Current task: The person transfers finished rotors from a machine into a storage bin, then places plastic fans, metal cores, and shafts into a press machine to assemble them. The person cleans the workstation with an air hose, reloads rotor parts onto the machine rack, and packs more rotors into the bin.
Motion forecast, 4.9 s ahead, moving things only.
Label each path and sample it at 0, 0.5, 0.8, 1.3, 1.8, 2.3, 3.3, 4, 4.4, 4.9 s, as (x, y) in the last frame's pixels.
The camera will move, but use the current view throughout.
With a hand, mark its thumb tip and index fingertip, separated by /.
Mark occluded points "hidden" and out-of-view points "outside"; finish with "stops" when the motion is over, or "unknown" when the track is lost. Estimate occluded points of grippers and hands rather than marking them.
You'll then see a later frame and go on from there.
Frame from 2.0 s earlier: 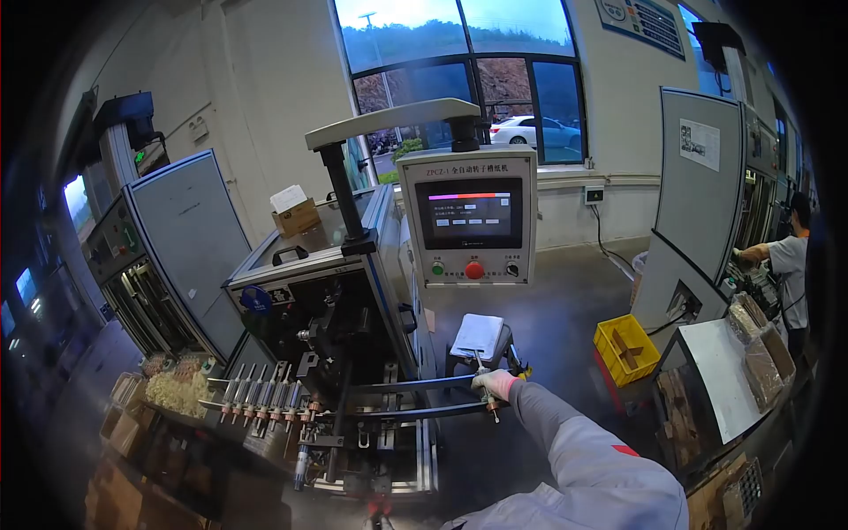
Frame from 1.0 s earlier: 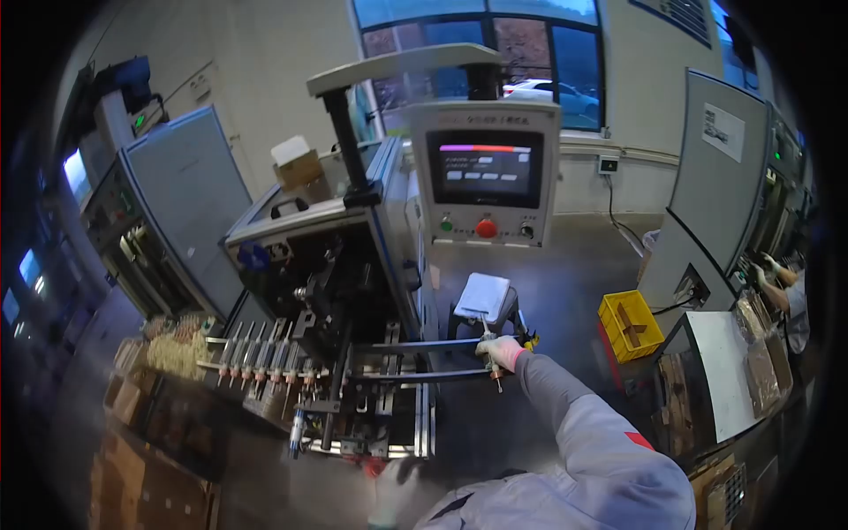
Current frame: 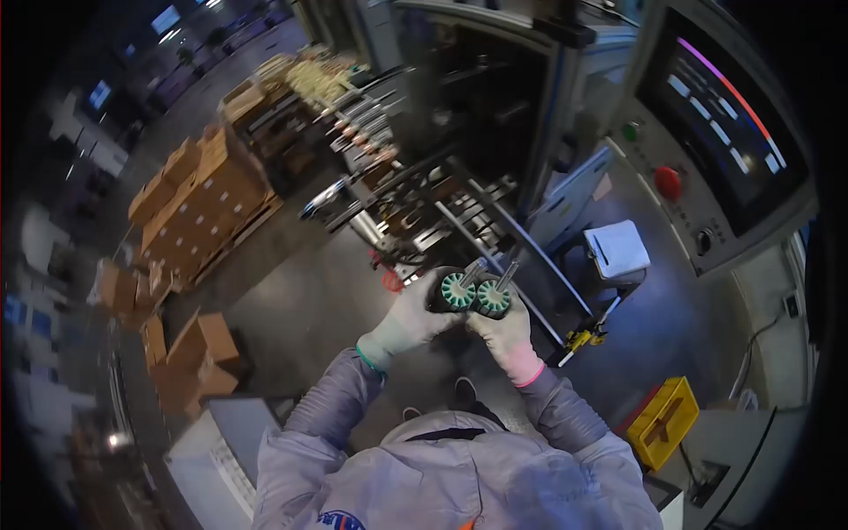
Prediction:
rotor with green slot insulation: (493, 299) (258, 495) outside outside outside hidden hidden hidden hidden hidden
rotor with green slot insulation: (454, 291) (268, 492) outside outside outside hidden hidden hidden hidden hidden
steel rotor with copper commutator: hidden hidden hidden hidden hidden hidden hidden hidden (377, 224) (328, 240)
left hand: (461, 317)/(455, 272) (276, 512)/(252, 492) outside outside outside outside (217, 226)/(220, 227) (348, 177)/(355, 172) (374, 184)/(380, 183) (360, 169)/(370, 168)
right hand: (470, 316)/(479, 288) (272, 505)/(255, 487) outside outside outside (242, 425)/(245, 423) (352, 203)/(359, 202) (425, 218)/(431, 224) (380, 209)/(379, 207) (333, 229)/(331, 219)

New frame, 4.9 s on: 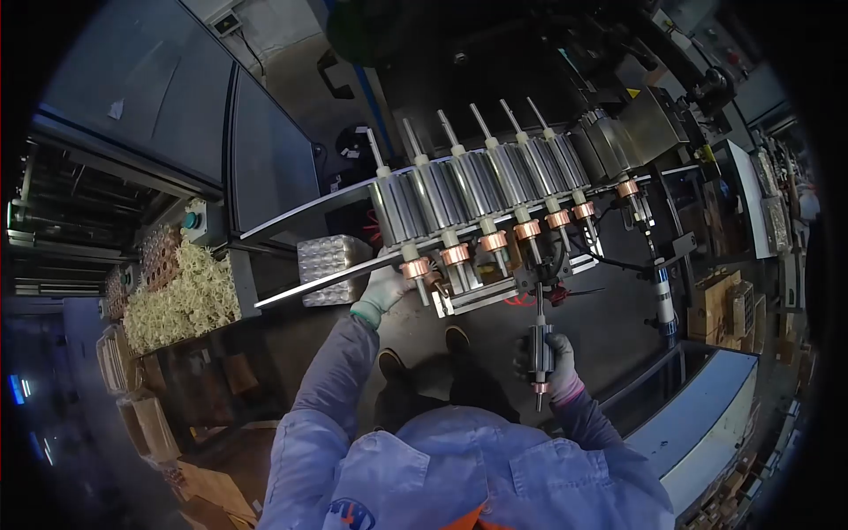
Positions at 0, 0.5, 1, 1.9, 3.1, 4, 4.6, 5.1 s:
steel rotor with copper commutator: (541, 350) (466, 302) (467, 367) (356, 223) (356, 223) (356, 223) hidden hidden
steel rotor with copper commutator: hidden (378, 288) (267, 376) (313, 241) (320, 238) (320, 238) hidden hidden
steel rotor with white end cap: hidden hidden hidden hidden hidden hidden (127, 192) (109, 196)
left hand: (425, 276)/(418, 261) (392, 313)/(368, 272) (275, 412)/(234, 346) (308, 286)/(288, 198) (444, 265)/(442, 254) (225, 376)/(224, 368) (143, 385)/(142, 381) (122, 328)/(121, 321)
right hand: (552, 335)/(524, 339) (459, 291)/(457, 304) (456, 354)/(444, 360) (496, 328)/(498, 313) (539, 263)/(537, 257) (339, 356)/(338, 350) (128, 204)/(135, 182) (106, 210)/(110, 193)

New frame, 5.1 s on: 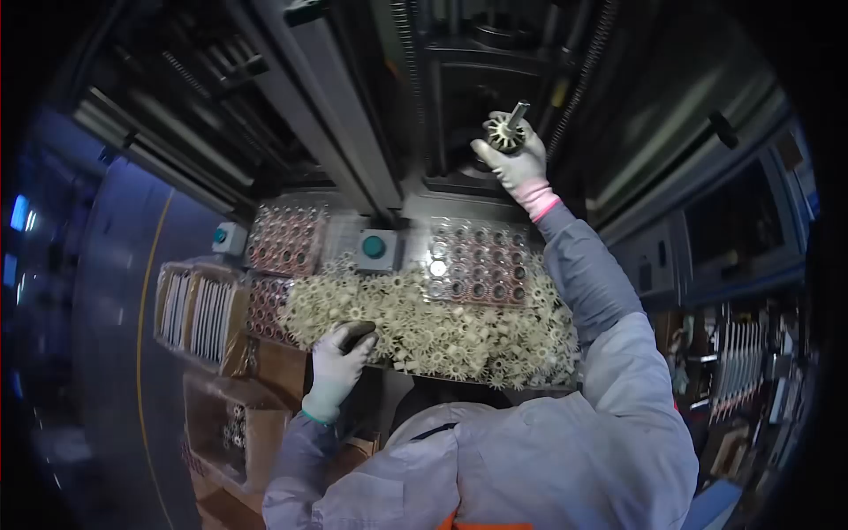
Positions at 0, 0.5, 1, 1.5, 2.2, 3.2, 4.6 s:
steel rotor with white end cap: (504, 134) (661, 379) hidden hidden hidden hidden hidden
slotted metal core: hidden hidden hidden hidden hidden (210, 430) (442, 136)
left hand: (371, 338)/(369, 326) (522, 284)/(516, 266) (523, 271)/(517, 260) (496, 147)/(475, 141) (473, 179)/(466, 149) (210, 428)/(208, 434) (470, 152)/(451, 114)
right hand: (478, 144)/(494, 126) (645, 387)/(656, 381) (714, 382)/(727, 377) (629, 367)/(634, 358) (593, 297)/(616, 262) (562, 225)/(559, 221) (557, 231)/(555, 224)

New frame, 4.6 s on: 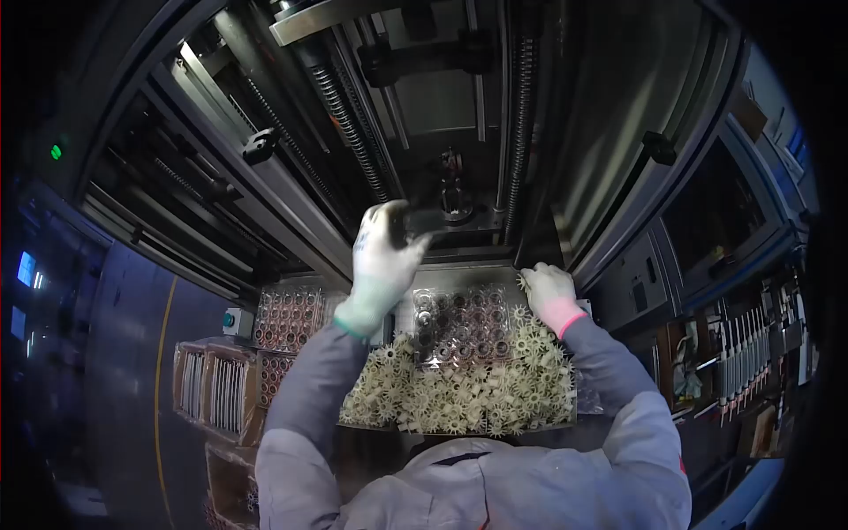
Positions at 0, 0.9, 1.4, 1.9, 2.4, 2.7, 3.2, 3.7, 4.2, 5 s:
steel rotor with white end cap: hidden hidden (292, 228) (292, 228) (292, 228) (292, 228) (292, 228) (292, 228) (292, 228) (274, 297)
slotted metal core: (401, 224) (452, 202) (452, 202) (452, 202) (452, 202) (452, 202) (452, 202) (452, 202) (452, 202) hidden
white plastic fan: (525, 280) (511, 265) (447, 188) (449, 190) (450, 191) (450, 191) (450, 191) (450, 191) (450, 191) hidden
steel shaft: hidden hidden hidden hidden (246, 372) (430, 170) (429, 94) (434, 94) hidden hidden
left hand: (423, 238)/(401, 207) (450, 254)/(465, 208) (253, 422)/(246, 411) (244, 382)/(242, 371) (254, 383)/(252, 372) (442, 197)/(440, 212) (444, 91)/(440, 98) (476, 163)/(429, 117) (316, 387)/(311, 369) (261, 341)/(257, 334)
right hand: (529, 283)/(527, 277) (512, 266)/(515, 252) (450, 187)/(449, 180) (480, 310)/(487, 293) (557, 349)/(558, 337) (574, 371)/(573, 359) (596, 414)/(594, 408) (578, 339)/(597, 307) (516, 328)/(534, 295) (262, 312)/(271, 291)

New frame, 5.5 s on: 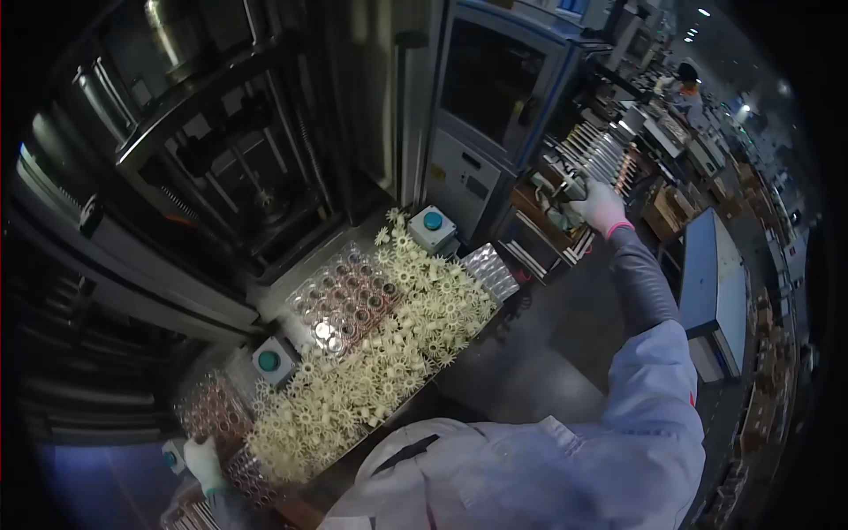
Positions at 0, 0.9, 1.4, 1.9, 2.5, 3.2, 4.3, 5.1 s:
copper commutator ring: hidden (169, 375) (161, 322) (164, 327) (167, 333) hidden hidden hidden
white plastic fan: hidden hidden hidden hidden (343, 352) (301, 412) (134, 318) hidden
left hand: (210, 436)/(206, 433) (175, 375)/(175, 375) (170, 321)/(168, 327) (180, 336)/(176, 333) (176, 454)/(158, 451) outside outside (138, 416)/(117, 409)
right hand: (570, 205)/(583, 192) (433, 274)/(444, 272) (430, 286)/(428, 278) (433, 313)/(428, 309) (345, 343)/(342, 336) (295, 407)/(292, 401) (137, 319)/(138, 312) (237, 393)/(231, 385)

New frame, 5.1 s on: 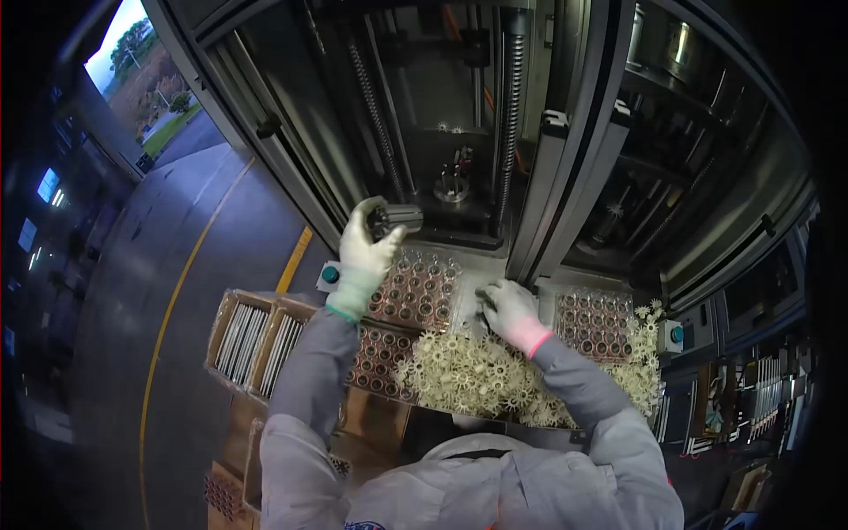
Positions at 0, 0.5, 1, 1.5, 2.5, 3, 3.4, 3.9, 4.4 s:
slotted metal core: (398, 219) (455, 178) hidden hidden (450, 186) stops
white plastic fan: hidden (531, 328) (449, 160) (449, 165) (450, 176) stops
steel shaft: hidden hidden hidden hidden (398, 203) (437, 81) (438, 71) (438, 71) hidden
left hand: (402, 230)/(380, 203) (434, 183)/(456, 156) (282, 357)/(279, 339) (333, 345)/(337, 334) (399, 229)/(394, 234) (449, 90)/(448, 106) (449, 89)/(430, 86) (334, 280)/(310, 259) (418, 354)/(411, 337)
right hand: (487, 305)/(485, 295) (535, 329)/(535, 315) (453, 168)/(455, 168) (449, 161)/(455, 160) (508, 332)/(501, 315) (591, 403)/(590, 394) (585, 404)/(583, 395) (587, 353)/(587, 342) (598, 219)/(607, 215)

